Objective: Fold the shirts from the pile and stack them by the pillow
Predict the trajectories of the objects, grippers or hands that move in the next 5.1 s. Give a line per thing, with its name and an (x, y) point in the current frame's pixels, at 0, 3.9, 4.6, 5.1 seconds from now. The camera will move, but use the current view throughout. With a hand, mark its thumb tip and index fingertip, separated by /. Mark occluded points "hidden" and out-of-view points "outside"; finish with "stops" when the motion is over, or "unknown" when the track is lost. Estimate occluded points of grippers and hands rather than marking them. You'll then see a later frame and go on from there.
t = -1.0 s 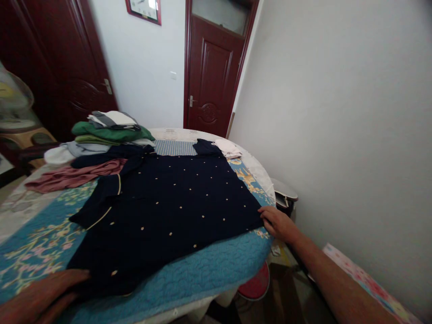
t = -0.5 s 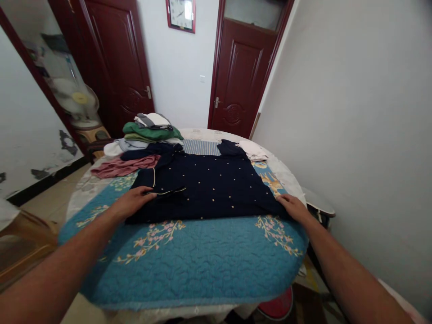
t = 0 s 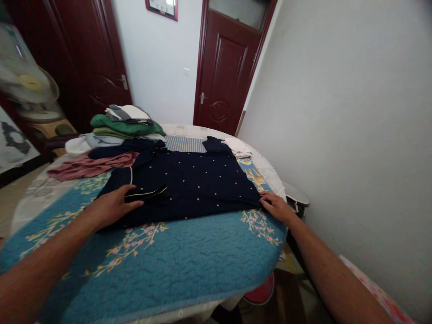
navy polka-dot shirt: (188, 186) (192, 181) (188, 180) (179, 179)
left hand: (144, 199)/(137, 188) (133, 178)/(136, 173) (141, 165)/(136, 163) (139, 169)/(138, 163)
right hand: (263, 202)/(260, 202) (255, 178)/(255, 175) (252, 176)/(251, 176) (250, 171)/(249, 172)

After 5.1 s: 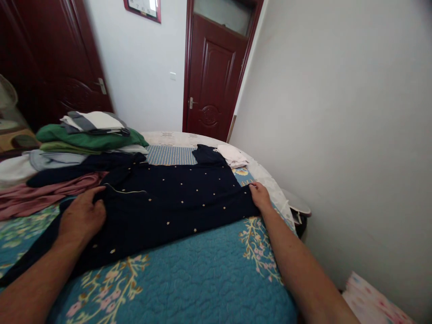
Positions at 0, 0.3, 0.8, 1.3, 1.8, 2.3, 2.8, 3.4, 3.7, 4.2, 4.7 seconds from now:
navy polka-dot shirt: (162, 205) (160, 204) (152, 201) (170, 198) (180, 195) (172, 197) (163, 198) (163, 204) (161, 205) (176, 211) (165, 211)
left hand: (105, 198)/(106, 188) (103, 198)/(103, 181) (189, 195)/(191, 189) (203, 190)/(202, 192) (202, 192)/(200, 193) (201, 189)/(200, 190) (204, 194)/(196, 196) (203, 195)/(196, 196) (203, 192)/(195, 193) (173, 196)/(172, 191) (87, 225)/(85, 219)
right hand: (250, 186)/(248, 186) (252, 182)/(250, 180) (251, 192)/(249, 190) (252, 187)/(250, 180) (255, 208)/(257, 209) (260, 194)/(259, 194) (258, 197)/(258, 200) (244, 191)/(238, 185) (245, 187)/(244, 185) (240, 189)/(239, 182) (239, 191)/(236, 186)

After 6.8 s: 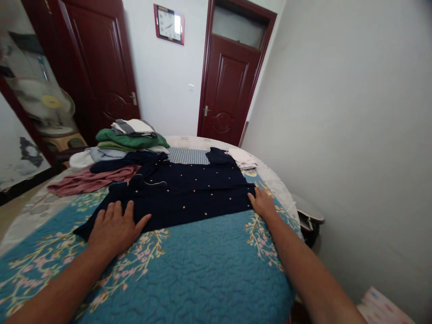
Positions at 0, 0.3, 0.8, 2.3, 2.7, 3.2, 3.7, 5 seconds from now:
navy polka-dot shirt: (181, 193) (181, 193) (181, 193) (183, 191) (183, 190) (179, 200) (179, 190) (182, 202)
left hand: (147, 218)/(131, 202) (164, 212)/(165, 196) (165, 200)/(156, 188) (136, 166)/(134, 166) (150, 161)/(146, 152) unknown
right hand: (251, 194)/(256, 188) (226, 196)/(227, 186) (201, 197)/(205, 186) (239, 188)/(240, 184) (240, 173)/(239, 171) (234, 166)/(237, 161) (232, 163)/(232, 161) (251, 182)/(250, 182)

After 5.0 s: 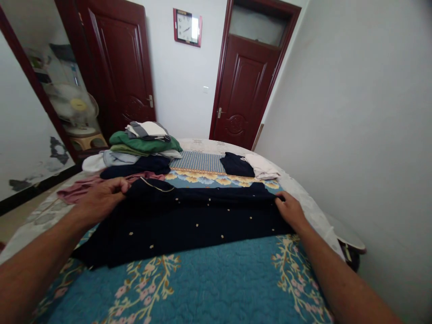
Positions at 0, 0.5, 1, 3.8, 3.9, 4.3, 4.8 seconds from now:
right hand: (277, 198)/(274, 197) (276, 212)/(271, 199) (271, 211)/(270, 203) (272, 186)/(271, 185) (273, 189)/(273, 187) (277, 190)/(275, 188) (280, 189)/(277, 189)

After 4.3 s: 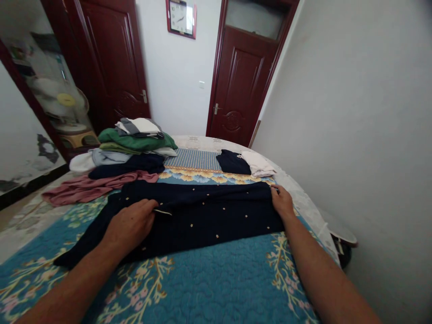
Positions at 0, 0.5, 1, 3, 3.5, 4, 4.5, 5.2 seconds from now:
left hand: (151, 214)/(156, 213) (146, 211)/(150, 208) (158, 215)/(159, 214) (159, 193)/(163, 185) (182, 216)/(186, 196) (182, 214)/(180, 191) (183, 219)/(182, 194) (158, 198)/(151, 185)
right hand: (273, 188)/(271, 186) (276, 187)/(273, 186) (278, 196)/(273, 192) (269, 183)/(265, 180) (223, 189)/(219, 181) (218, 197)/(224, 187) (259, 190)/(265, 188) (199, 209)/(201, 196)

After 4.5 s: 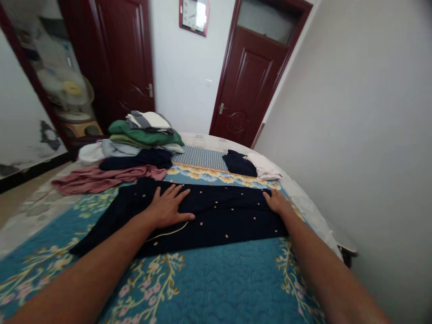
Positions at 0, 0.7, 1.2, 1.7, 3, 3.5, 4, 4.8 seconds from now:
left hand: (192, 216)/(190, 191) (168, 193)/(160, 179) (162, 192)/(150, 180) (162, 191)/(151, 179) (153, 210)/(158, 203) (145, 206)/(153, 201) (153, 226)/(165, 214) (153, 209)/(156, 206)
right hand: (264, 192)/(270, 190) (207, 206)/(208, 195) (189, 204)/(191, 189) (204, 200)/(208, 188) (183, 217)/(181, 212) (186, 219)/(179, 217) (180, 222)/(178, 222) (222, 205)/(221, 204)

